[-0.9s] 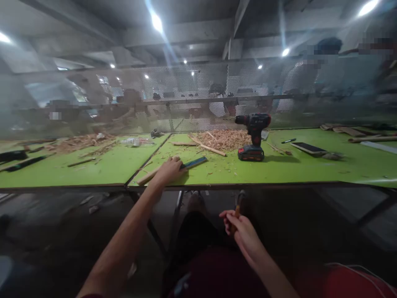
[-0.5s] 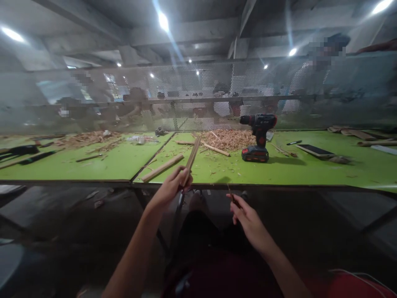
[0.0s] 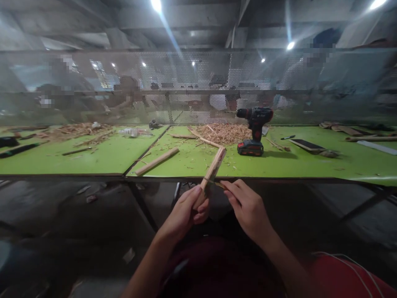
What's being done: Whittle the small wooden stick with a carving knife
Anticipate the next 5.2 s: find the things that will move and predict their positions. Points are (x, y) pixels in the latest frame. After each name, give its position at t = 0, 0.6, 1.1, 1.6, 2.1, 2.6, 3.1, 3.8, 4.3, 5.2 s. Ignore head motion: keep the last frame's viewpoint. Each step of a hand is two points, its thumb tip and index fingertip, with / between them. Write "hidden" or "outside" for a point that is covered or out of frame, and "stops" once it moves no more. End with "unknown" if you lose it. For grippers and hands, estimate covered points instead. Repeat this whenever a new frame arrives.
short wooden stick with green and red markings: (209, 176) (210, 179) (209, 184) (212, 189) (215, 195) (213, 196) (214, 193) (209, 192) (213, 197) (197, 198)
carving knife with yellow-brown handle: (222, 186) (221, 188) (258, 157) (220, 203) (223, 214) (222, 210) (221, 205) (219, 197) (252, 171) (233, 183)
left hand: (203, 187)/(206, 199) (205, 192)/(204, 205) (201, 200)/(203, 214) (204, 202)/(214, 213) (205, 200)/(214, 222) (220, 217)/(220, 217) (219, 213)/(213, 221) (212, 209)/(212, 210) (218, 216)/(216, 221) (201, 206)/(206, 207)
right hand: (227, 192)/(219, 183) (226, 191)/(222, 184) (259, 159)/(254, 154) (229, 208)/(221, 200) (231, 219)/(222, 211) (231, 217)/(223, 208) (231, 208)/(222, 203) (227, 203)/(222, 196) (258, 177)/(252, 173) (232, 182)/(230, 189)

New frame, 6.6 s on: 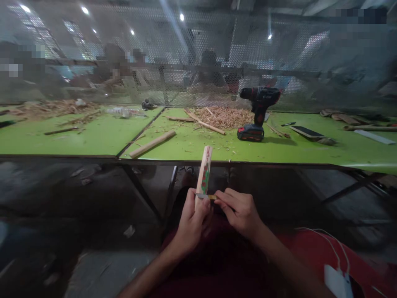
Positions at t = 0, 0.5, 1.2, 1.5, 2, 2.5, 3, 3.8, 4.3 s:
short wooden stick with green and red markings: (203, 180) (202, 179) (207, 180) (202, 177) (198, 176) (212, 181) (205, 179) (200, 179) (194, 179)
carving knife with yellow-brown handle: (212, 197) (211, 191) (214, 200) (209, 197) (206, 195) (247, 155) (213, 194) (209, 186) (213, 167)
left hand: (209, 195)/(204, 201) (206, 197)/(201, 201) (212, 197)/(207, 200) (206, 197)/(202, 201) (203, 193)/(199, 199) (213, 209)/(209, 212) (207, 195)/(206, 202) (202, 194)/(199, 199) (197, 196)/(195, 203)
right hand: (217, 201)/(213, 196) (216, 195)/(213, 191) (218, 206)/(215, 202) (216, 200)/(212, 196) (212, 197)/(209, 191) (249, 161)/(244, 158) (216, 199)/(211, 192) (213, 186)/(212, 183) (222, 165)/(220, 164)

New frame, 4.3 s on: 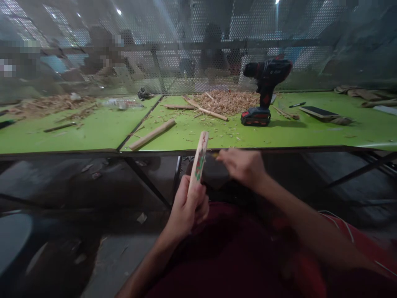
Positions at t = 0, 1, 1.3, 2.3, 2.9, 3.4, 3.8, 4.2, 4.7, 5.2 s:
short wooden stick with green and red markings: (197, 169) (210, 175) (215, 174) (207, 178) (205, 179) (199, 181) (201, 183) (201, 186) (204, 194) (202, 207)
carving knife with yellow-brown handle: (216, 156) (234, 157) (239, 157) (261, 122) (223, 164) (256, 126) (220, 164) (266, 124) (216, 165) (211, 185)
left hand: (201, 187)/(200, 194) (212, 193)/(211, 193) (218, 192)/(217, 186) (206, 202)/(213, 191) (206, 198)/(210, 180) (196, 206)/(204, 193) (200, 204)/(204, 183) (198, 214)/(207, 200) (211, 215)/(212, 203) (208, 194)/(212, 196)

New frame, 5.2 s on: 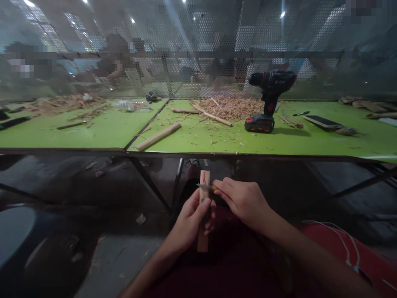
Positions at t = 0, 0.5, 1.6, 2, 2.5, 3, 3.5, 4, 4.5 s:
short wooden stick with green and red markings: (204, 209) (202, 212) (200, 207) (205, 214) (202, 211) (200, 211) (199, 226) (200, 213) (200, 216)
carving knife with yellow-brown handle: (213, 188) (221, 175) (212, 184) (244, 158) (215, 184) (216, 181) (247, 145) (215, 192) (255, 149)
left hand: (211, 197)/(214, 199) (215, 199)/(216, 200) (213, 193)/(213, 188) (219, 204)/(215, 185) (217, 199)/(214, 183) (216, 199)/(214, 182) (214, 211)/(213, 190) (215, 201)/(214, 196) (220, 211)/(217, 194)
right hand: (217, 191)/(213, 185) (227, 176)/(226, 174) (216, 184)/(213, 180) (246, 162)/(239, 159) (220, 186)/(218, 181) (221, 181)/(219, 178) (243, 155)/(239, 155) (217, 196)/(215, 190) (251, 155)/(246, 154)

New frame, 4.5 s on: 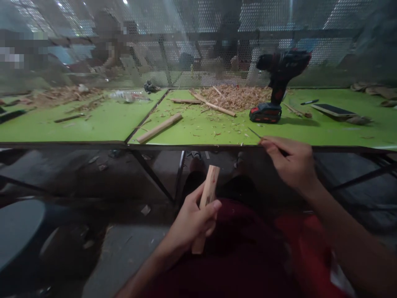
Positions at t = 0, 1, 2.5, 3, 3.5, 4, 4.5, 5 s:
short wooden stick with green and red markings: (205, 209) (196, 195) (193, 185) (186, 185) (195, 189) (195, 188) (193, 184) (204, 185)
carving knife with yellow-brown handle: (262, 139) (208, 158) (203, 158) (203, 147) (212, 154) (211, 155) (234, 146) (230, 166)
left hand: (227, 204)/(222, 186) (215, 180)/(206, 167) (210, 169)/(202, 168) (203, 169)/(197, 164) (214, 174)/(207, 162) (213, 174)/(207, 167) (206, 167)/(202, 163) (220, 176)/(207, 152)
right hand: (257, 146)/(252, 145) (208, 150)/(214, 154) (205, 149)/(210, 153) (202, 137)/(210, 138) (212, 151)/(219, 153) (211, 148)/(218, 152) (222, 144)/(231, 158) (220, 162)/(226, 173)

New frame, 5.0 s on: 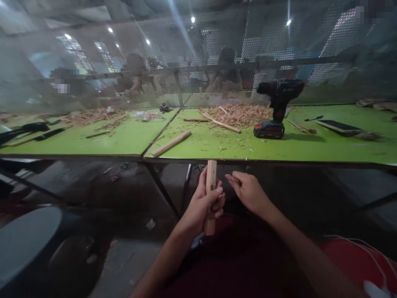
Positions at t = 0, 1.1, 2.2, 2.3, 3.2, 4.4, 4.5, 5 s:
short wooden stick with green and red markings: (210, 197) (211, 199) (206, 203) (208, 204) (206, 201) (192, 195) (194, 192) (199, 195)
carving knife with yellow-brown handle: (235, 180) (222, 175) (236, 165) (225, 176) (216, 178) (215, 138) (208, 164) (230, 134)
left hand: (226, 189)/(214, 166) (227, 191)/(215, 167) (219, 194)/(215, 179) (220, 194)/(217, 178) (219, 191)/(213, 174) (204, 188)/(197, 171) (208, 184)/(199, 166) (216, 189)/(207, 170)
right hand: (226, 175)/(232, 186) (220, 165)/(228, 171) (229, 155)/(234, 162) (224, 164)/(231, 171) (214, 168)/(221, 174) (213, 129)/(218, 133) (209, 149)/(217, 153) (226, 134)/(225, 135)

